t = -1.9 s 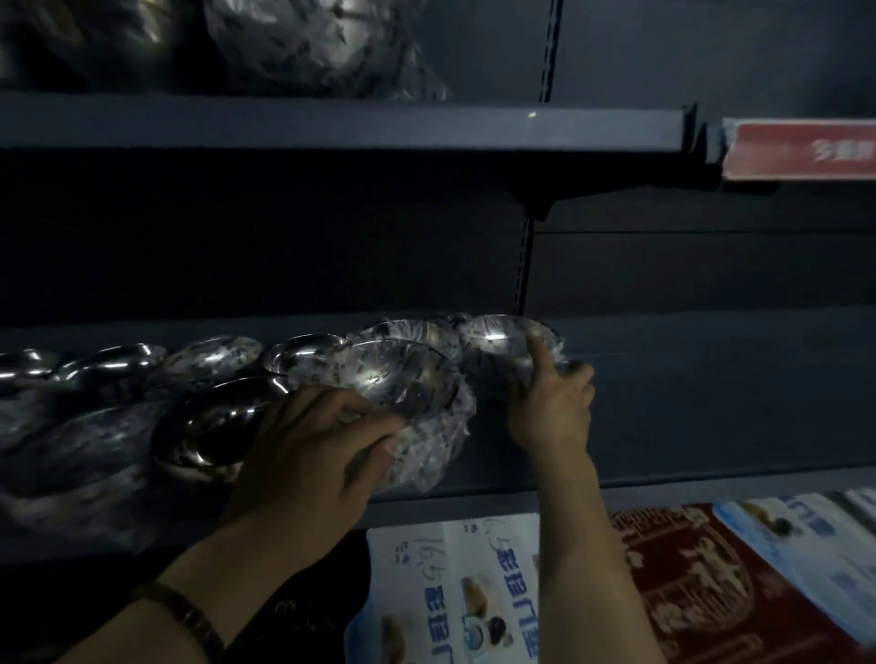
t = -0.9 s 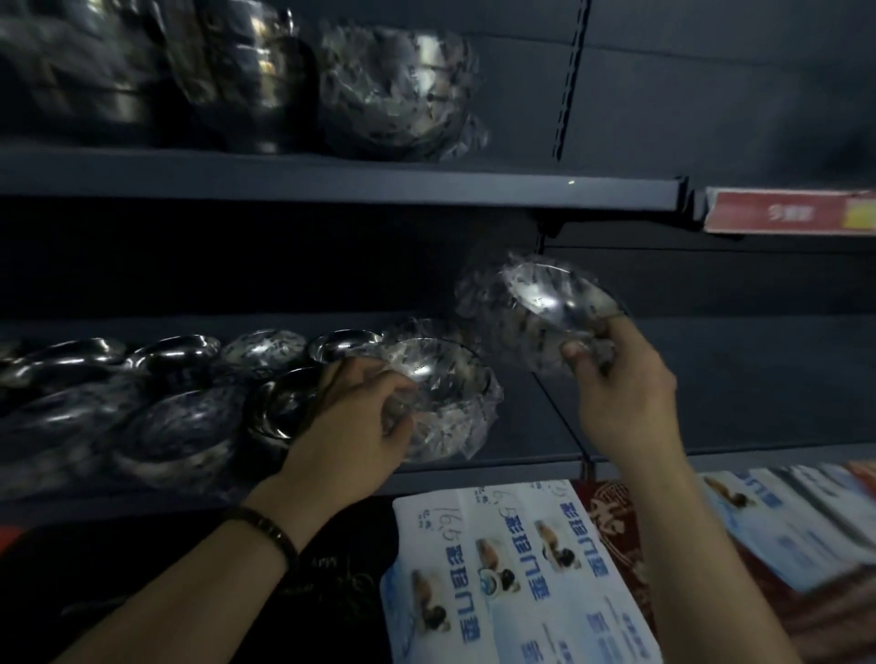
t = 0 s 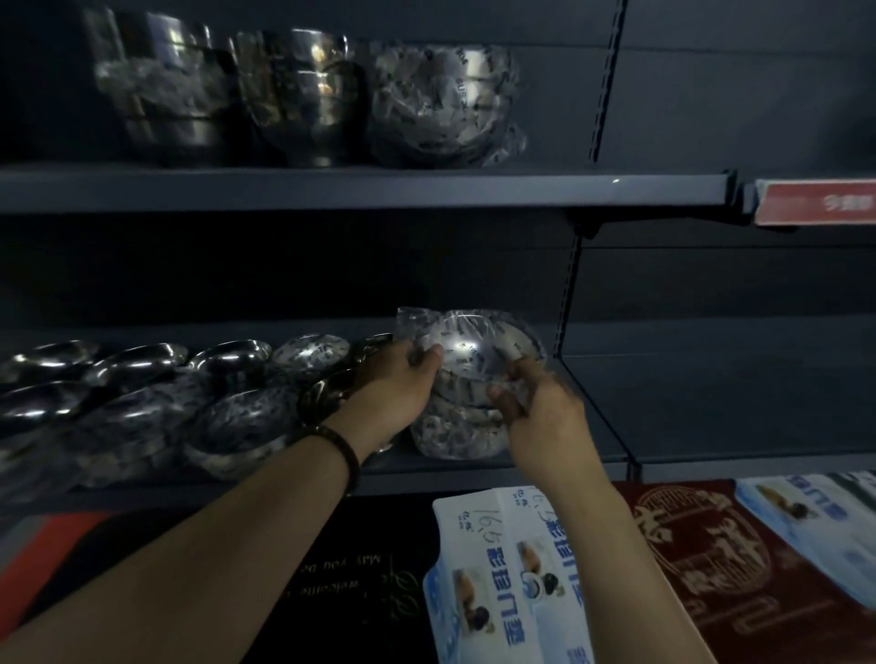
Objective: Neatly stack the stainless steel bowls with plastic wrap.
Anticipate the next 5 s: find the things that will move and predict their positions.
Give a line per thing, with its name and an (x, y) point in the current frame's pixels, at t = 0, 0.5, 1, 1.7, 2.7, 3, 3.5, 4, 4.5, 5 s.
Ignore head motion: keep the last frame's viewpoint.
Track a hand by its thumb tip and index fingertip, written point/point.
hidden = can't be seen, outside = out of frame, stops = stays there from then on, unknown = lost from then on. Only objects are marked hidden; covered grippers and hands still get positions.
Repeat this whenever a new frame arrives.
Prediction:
large steel bowl in plastic wrap: (461, 430) (472, 432) (549, 427) (554, 420) stops
steel bowl in plastic wrap: (475, 356) (483, 361) (562, 361) (568, 377) stops
steel bowl in plastic wrap: (465, 338) (465, 338) (465, 338) (458, 341) (457, 343) (445, 309) (586, 300) (576, 335) stops
large bare steel bowl: (326, 401) (326, 401) (326, 401) (326, 401) (326, 401) (326, 401) (326, 401) (326, 401) (326, 401) (362, 404)
left hand: (441, 339)/(433, 348) (435, 349)/(433, 323) (499, 354)/(499, 325) (459, 376)/(462, 345) (443, 355)/(453, 353) (432, 320)/(435, 314) (574, 314)/(579, 306) (582, 346)/(589, 352) (583, 361)/(588, 354) (394, 428)/(394, 407)
right hand: (501, 390)/(498, 375) (523, 392)/(517, 368) (565, 429)/(599, 363) (524, 490)/(575, 399) (530, 457)/(580, 389) (537, 452)/(587, 383) (557, 456)/(602, 385) (586, 440)/(637, 361) (571, 444)/(621, 365) (551, 457)/(594, 381)

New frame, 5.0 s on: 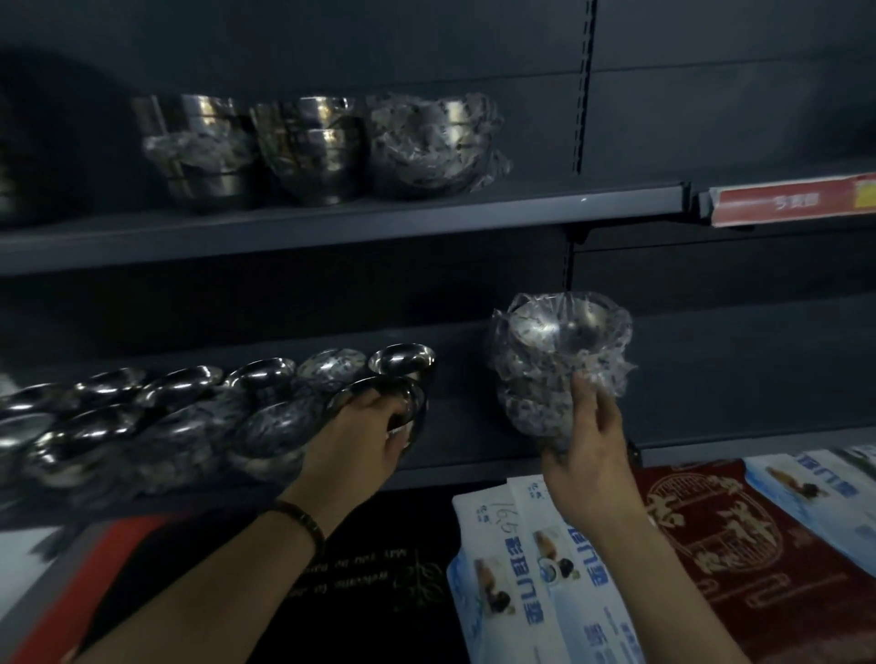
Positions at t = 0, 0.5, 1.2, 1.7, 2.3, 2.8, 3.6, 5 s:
large bare steel bowl: (379, 409) (370, 412) (453, 309) (575, 295) (552, 298) stops
small bare steel bowl: (402, 363) (402, 363) (402, 363) (402, 363) (402, 363) (402, 363) (402, 363) (349, 387)
left hand: (407, 427)/(406, 409) (370, 442)/(385, 429) (439, 345)/(449, 328) (553, 322)/(575, 307) (542, 326)/(558, 316) (534, 322)/(547, 297) (273, 507)/(279, 474) (259, 464)/(236, 431)
right hand: (549, 445)/(582, 374) (530, 468)/(558, 393) (533, 459)/(570, 384) (553, 446)/(592, 373) (522, 423)/(574, 355) (526, 410)/(568, 353) (413, 451)/(419, 412) (354, 414)/(361, 400)

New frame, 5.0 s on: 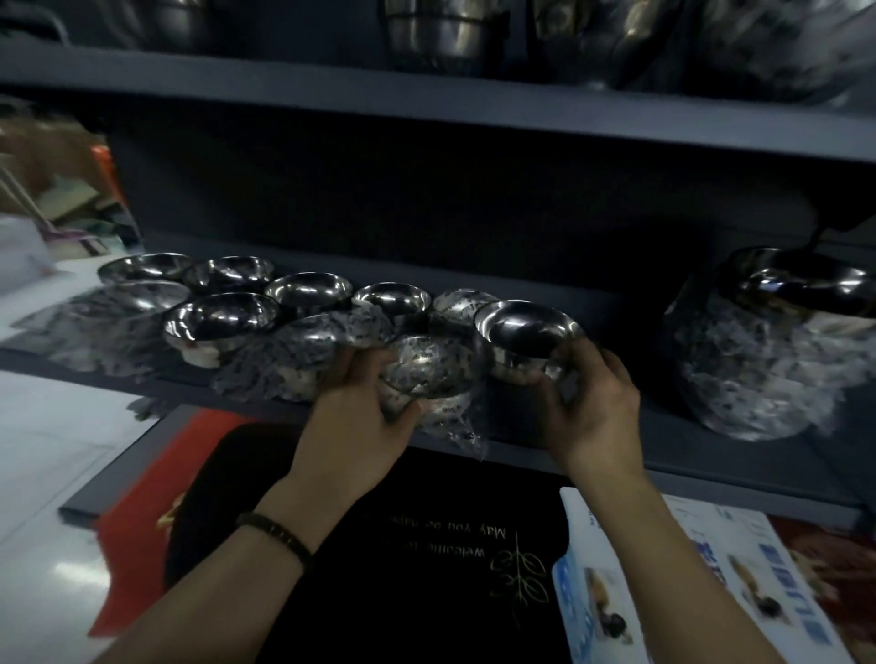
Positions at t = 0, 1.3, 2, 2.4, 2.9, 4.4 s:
small bare steel bowl: (527, 340) (483, 363) (532, 370) stops
steel bowl in plastic wrap: (430, 379) (473, 410) (507, 406) stops
small steel bowl in plastic wrap: (461, 309) (461, 309) (473, 312) (468, 312) (463, 287) (524, 339)
left hand: (423, 404)/(400, 358) (452, 408)/(447, 342) (452, 328)/(465, 304) (461, 327)/(470, 325) (467, 308)/(472, 307) (502, 355)/(501, 340)
right hand: (539, 375)/(551, 360) (494, 408)/(517, 362) (544, 416)/(570, 363) (541, 406)/(568, 352) (540, 410)/(569, 357) (537, 414)/(581, 347)

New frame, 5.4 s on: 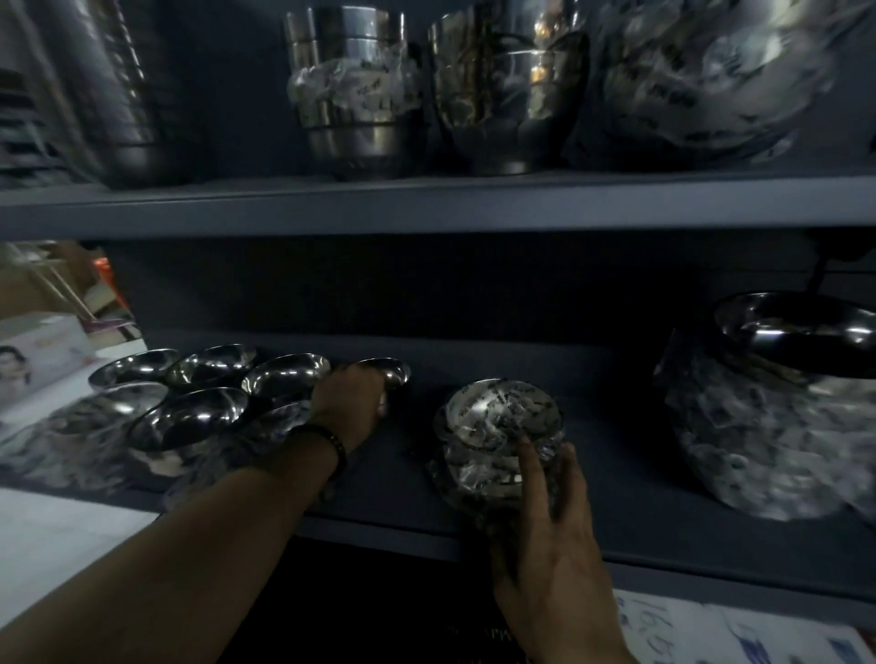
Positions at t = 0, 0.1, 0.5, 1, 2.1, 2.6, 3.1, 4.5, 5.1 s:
small bare steel bowl: (379, 376) (383, 376) (401, 356) (497, 384) (493, 396) stops
steel bowl in loose plastic wrap: (267, 435) (267, 435) (267, 435) (267, 435) (301, 439) (297, 441) (336, 390) (502, 369) (321, 433)
left hand: (367, 398)/(372, 393) (372, 394)/(377, 387) (378, 382)/(392, 371) (470, 412)/(493, 400) (339, 473)/(346, 442) (266, 498)/(274, 478) (306, 440)/(310, 427) (480, 407)/(490, 394) (297, 481)/(309, 456)
right hand: (486, 535)/(528, 441) (488, 532)/(530, 440) (497, 530)/(534, 437) (523, 538)/(566, 447) (478, 527)/(542, 433) (475, 533)/(535, 439) (480, 535)/(536, 437) (512, 537)/(568, 440) (458, 560)/(462, 472)

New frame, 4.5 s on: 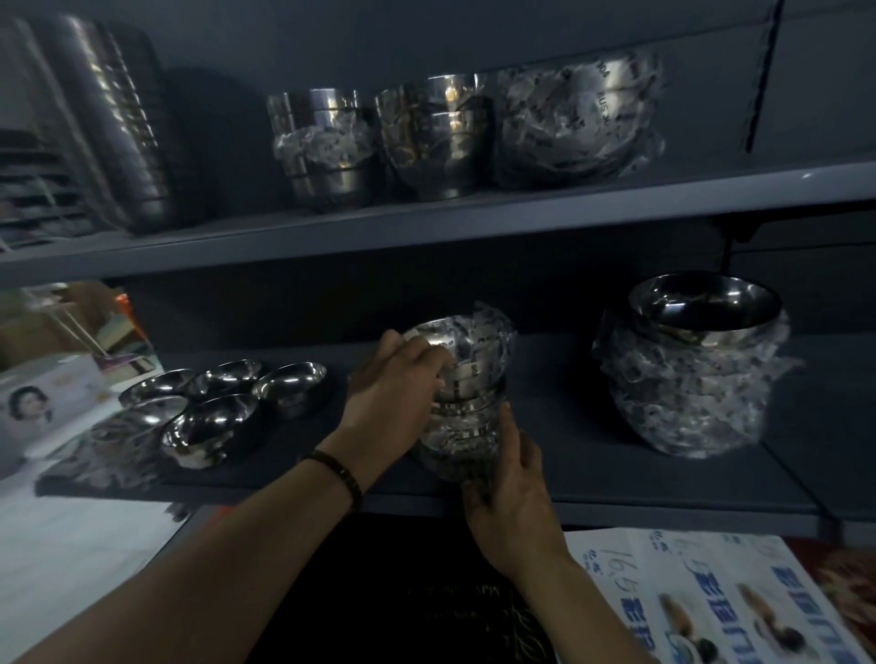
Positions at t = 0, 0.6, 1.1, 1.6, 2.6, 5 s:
steel bowl in loose plastic wrap: (458, 352) (314, 421) (312, 422) (304, 423) (283, 428) (297, 450)
bare steel bowl: (290, 387) (290, 387) (290, 387) (290, 387) (279, 383) (291, 411)
left hand: (439, 380)/(446, 370) (301, 455)/(309, 435) (302, 459)/(310, 445) (291, 462)/(295, 442) (252, 453)/(272, 429) (179, 441)/(173, 422)
right hand: (473, 482)/(510, 401) (433, 506)/(429, 434) (429, 497)/(437, 427) (384, 487)/(398, 443) (288, 402)/(289, 400) (233, 380)/(231, 371)

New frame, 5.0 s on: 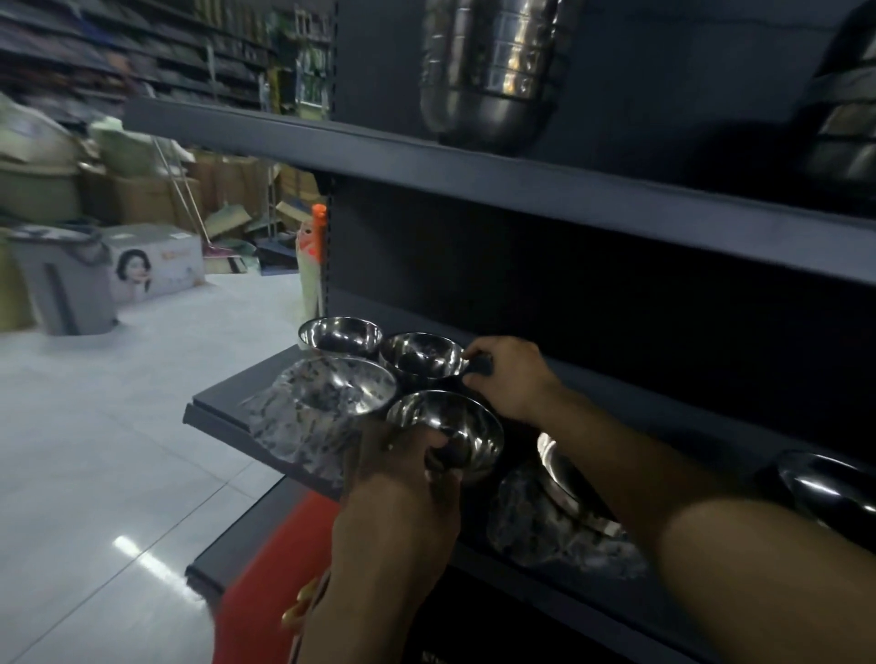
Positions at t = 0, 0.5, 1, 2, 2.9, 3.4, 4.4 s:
bare steel bowl: (424, 359) (426, 359) (449, 347) (455, 416) (447, 417) (454, 428) (454, 428)
bare steel bowl: (339, 337) (339, 337) (339, 337) (339, 337) (339, 337) (344, 338) (359, 308)
right hand: (466, 377)/(463, 362) (451, 389)/(449, 383) (477, 368)/(473, 363) (485, 464)/(481, 466) (471, 449)/(474, 412) (378, 350)/(370, 342) (379, 320)/(378, 320)

